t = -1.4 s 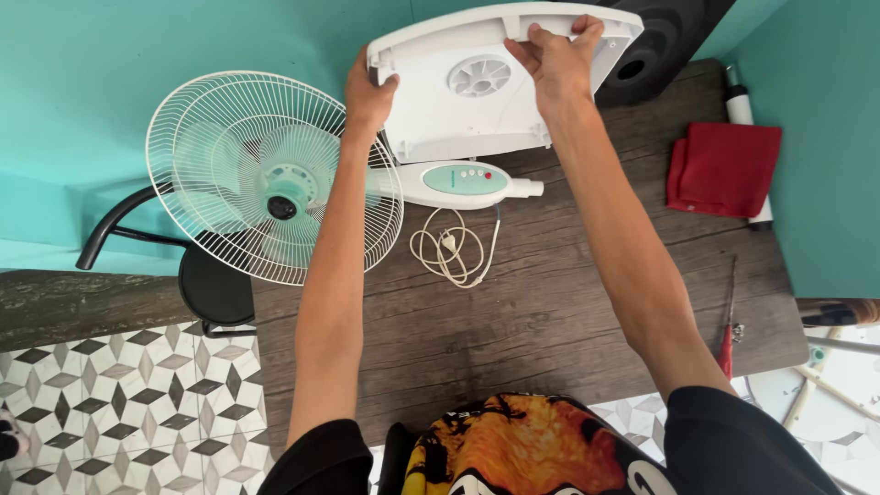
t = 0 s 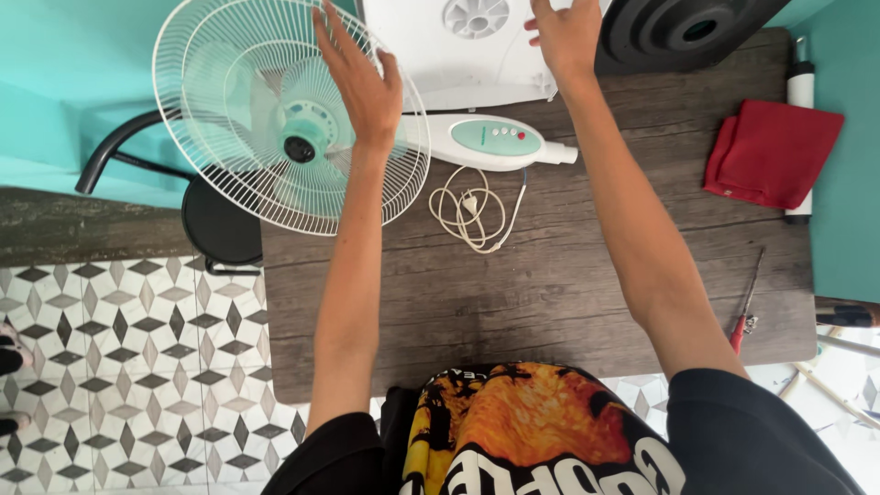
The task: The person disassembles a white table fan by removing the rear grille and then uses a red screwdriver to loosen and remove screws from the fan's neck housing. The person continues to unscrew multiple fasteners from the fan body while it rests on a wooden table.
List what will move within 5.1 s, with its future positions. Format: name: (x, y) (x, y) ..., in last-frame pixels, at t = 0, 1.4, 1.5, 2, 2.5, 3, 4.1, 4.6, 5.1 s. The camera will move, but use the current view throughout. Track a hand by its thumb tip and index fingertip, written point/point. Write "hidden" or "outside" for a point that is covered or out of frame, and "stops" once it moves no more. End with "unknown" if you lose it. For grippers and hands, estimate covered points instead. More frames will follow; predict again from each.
white plastic fan base: (474, 34) (395, 93) (395, 93) (395, 93) (395, 93) (395, 93) (395, 93) hidden hidden
white and mint table fan: (330, 127) (352, 164) (355, 168) (371, 198) (417, 210) (428, 210) (434, 192) stops
coiled white power cord: (474, 210) (474, 210) (474, 210) (474, 210) (474, 210) (474, 210) (674, 236) (658, 246) (658, 253)
left hand: (381, 51)/(324, 7) (298, 259)/(284, 247) (300, 262)/(287, 252) (316, 295)/(305, 284) (353, 308)/(340, 294) (363, 307)/(350, 297) (559, 279)/(552, 260) (637, 248)/(629, 252) (623, 251)/(627, 251)
right hand: outside (427, 183)/(424, 147) (424, 185)/(424, 148) (449, 220)/(445, 183) (486, 226)/(488, 192) (505, 243)/(519, 207) (684, 276)/(678, 275) (676, 279)/(653, 282) (698, 287)/(675, 275)

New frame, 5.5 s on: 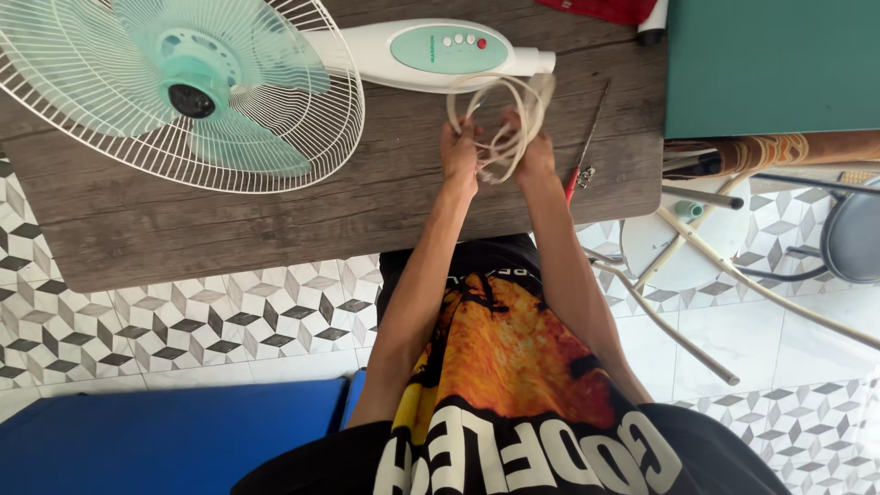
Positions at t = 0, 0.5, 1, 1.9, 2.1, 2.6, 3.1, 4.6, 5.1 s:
white and mint table fan: (245, 69) (245, 69) (245, 69) (245, 69) (245, 69) (245, 69) (245, 69) (243, 59) (267, 63)
coiled white power cord: (498, 124) (499, 127) (492, 134) (488, 128) (493, 134) (486, 134) (486, 132) (508, 143) (508, 143)
left hand: (471, 123)/(475, 122) (457, 124)/(473, 129) (484, 121)/(496, 132) (474, 117)/(481, 124) (487, 118)/(498, 129) (490, 135)/(478, 134) (490, 132)/(477, 130) (331, 16)/outside (308, 10)/outside
right hand: (513, 112)/(509, 110) (539, 95)/(549, 87) (500, 143)/(498, 125) (510, 127)/(521, 117) (518, 130)/(518, 125) (501, 149)/(512, 138) (505, 149)/(507, 135) (464, 107)/(476, 18) (474, 118)/(487, 25)

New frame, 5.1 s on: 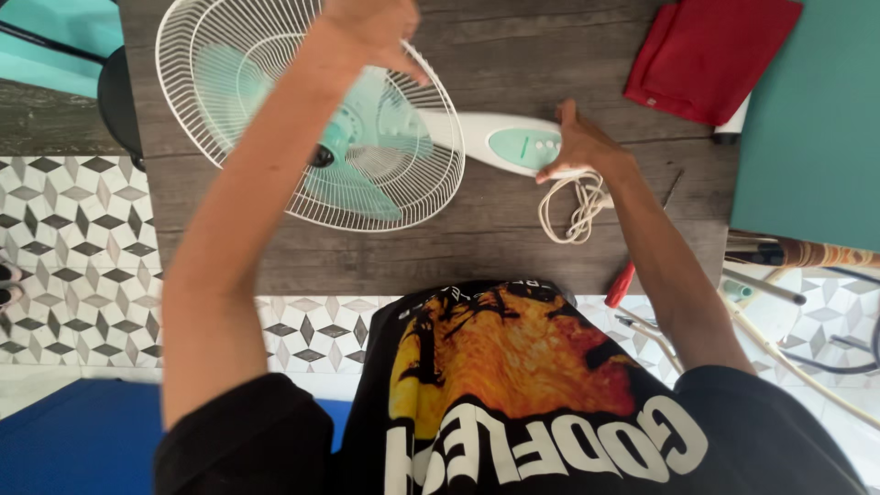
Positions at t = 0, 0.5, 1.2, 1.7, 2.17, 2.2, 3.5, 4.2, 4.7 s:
white and mint table fan: (369, 121) (390, 132) (408, 98) (442, 59) (433, 113) (432, 115) (418, 155) (395, 167) (395, 160)
left hand: (423, 86)/(398, 40) (373, 56)/(375, 31) (407, 33)/(404, 37) (410, 73)/(419, 67) (397, 181)/(397, 184) (397, 188)/(397, 192) (420, 258)/(410, 233) (486, 168)/(486, 173) (489, 179)/(475, 173)
right hand: (541, 189)/(562, 113) (531, 183)/(534, 116) (530, 174)/(554, 110) (571, 147)/(602, 90) (589, 143)/(593, 99) (587, 145)/(592, 101) (548, 192)/(551, 156) (552, 247)/(598, 236) (591, 284)/(613, 284)

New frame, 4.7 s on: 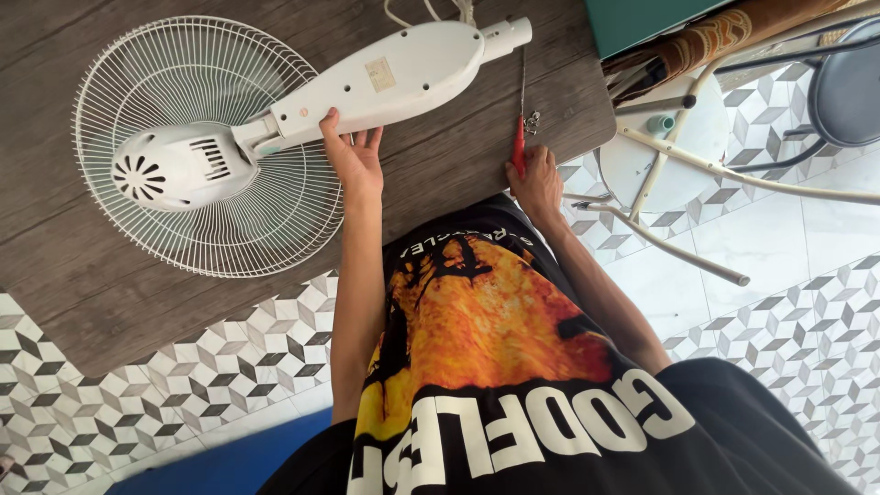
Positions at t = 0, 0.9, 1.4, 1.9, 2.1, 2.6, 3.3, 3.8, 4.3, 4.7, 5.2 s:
white and mint table fan: (254, 138) (260, 138) (254, 141) (267, 147) (261, 145) (261, 152) (261, 163) (261, 168) (266, 162) (263, 166) (266, 173)
red-handled screwdriver: (521, 127) (547, 44) (534, 4) outside (534, 11) (542, 169) (534, 178) (524, 153) (535, 154) (544, 144) (552, 99)
left hand: (331, 114)/(332, 111) (330, 135)/(338, 115) (408, 154)/(399, 154) (476, 104)/(468, 35) (470, 97)/(462, 37) (464, 98)/(452, 36) (469, 121)/(456, 56) (466, 126)/(452, 63) (435, 149)/(446, 75) (424, 159)/(435, 80) (429, 170)/(439, 90)
right hand: (508, 166)/(530, 155) (522, 79)/(538, 88) (499, 54)/(518, 46) (505, 55)/(522, 47) (517, 59)/(543, 65) (570, 206)/(556, 179) (562, 198)/(543, 187) (533, 191)/(548, 173) (548, 201)/(554, 180) (566, 166)/(593, 159) (551, 116)/(596, 104)

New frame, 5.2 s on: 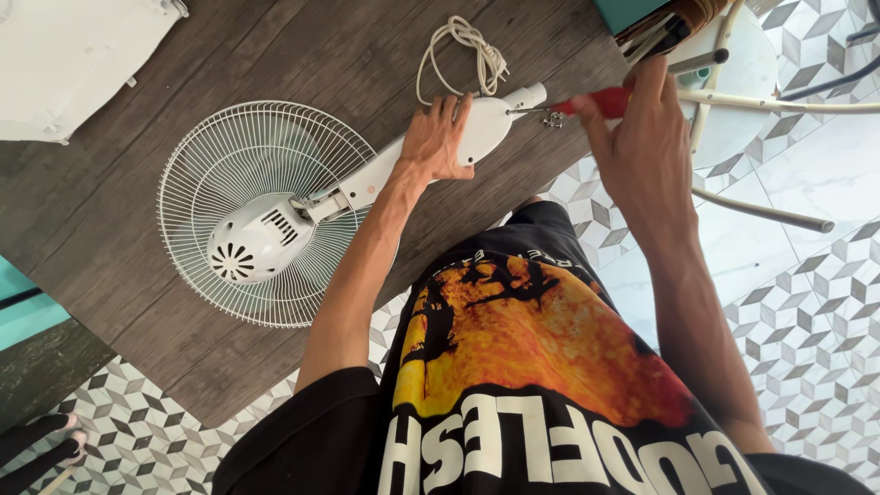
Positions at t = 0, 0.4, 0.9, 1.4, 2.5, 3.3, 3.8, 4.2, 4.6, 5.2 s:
white and mint table fan: (316, 206) (316, 207) (308, 202) (296, 206) (312, 212) (316, 205) (320, 212) (325, 211) stops
red-handled screwdriver: (575, 106) (565, 97) (558, 102) (535, 110) (559, 114) (575, 134) (582, 135) (598, 133) (594, 131) (569, 121)
left hand: (466, 173)/(463, 93) (470, 176)/(462, 95) (463, 180)/(473, 98) (495, 125)/(508, 90) (468, 187)/(446, 120) (471, 190)/(450, 121) (471, 189)/(448, 120) (468, 192)/(439, 120) (466, 187)/(439, 127) (475, 184)/(439, 123)
right hand: (579, 109)/(626, 87) (568, 98)/(600, 73) (562, 96)/(582, 79) (535, 109)/(558, 83) (581, 105)/(604, 92) (586, 138)/(618, 106) (590, 146)/(622, 106) (588, 147)/(625, 100) (595, 139)/(618, 92) (604, 126)/(622, 107)

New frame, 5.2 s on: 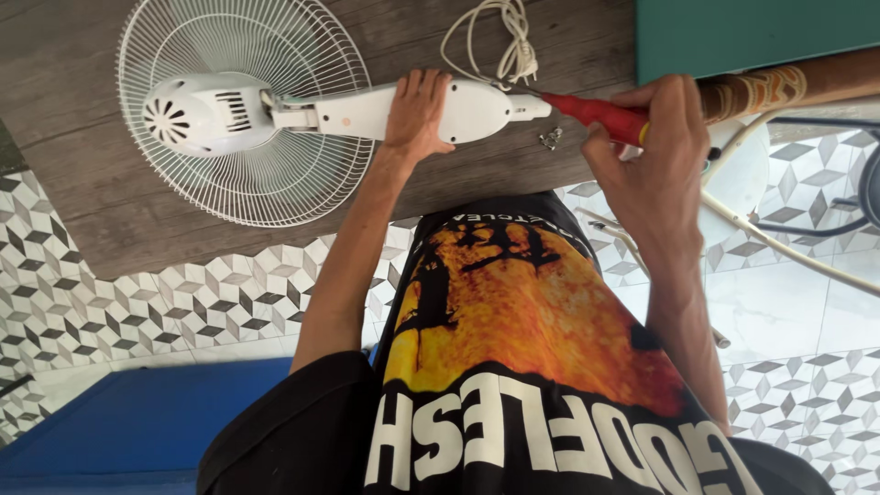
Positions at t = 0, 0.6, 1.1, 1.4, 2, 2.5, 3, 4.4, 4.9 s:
white and mint table fan: (291, 113) (293, 111) (293, 110) (292, 110) (295, 107) (294, 108) (297, 110) (304, 104) (307, 102)
red-handled screwdriver: (575, 107) (542, 110) (530, 117) (527, 121) (523, 93) (501, 89) (503, 76) (499, 52) (516, 59)
right hand: (604, 127)/(629, 113) (573, 123)/(597, 114) (552, 123)/(590, 133) (548, 133)/(580, 127) (530, 112)/(563, 93) (512, 106)/(542, 92) (518, 79)/(551, 60) (500, 47)/(534, 5) (530, 34)/(552, 19)

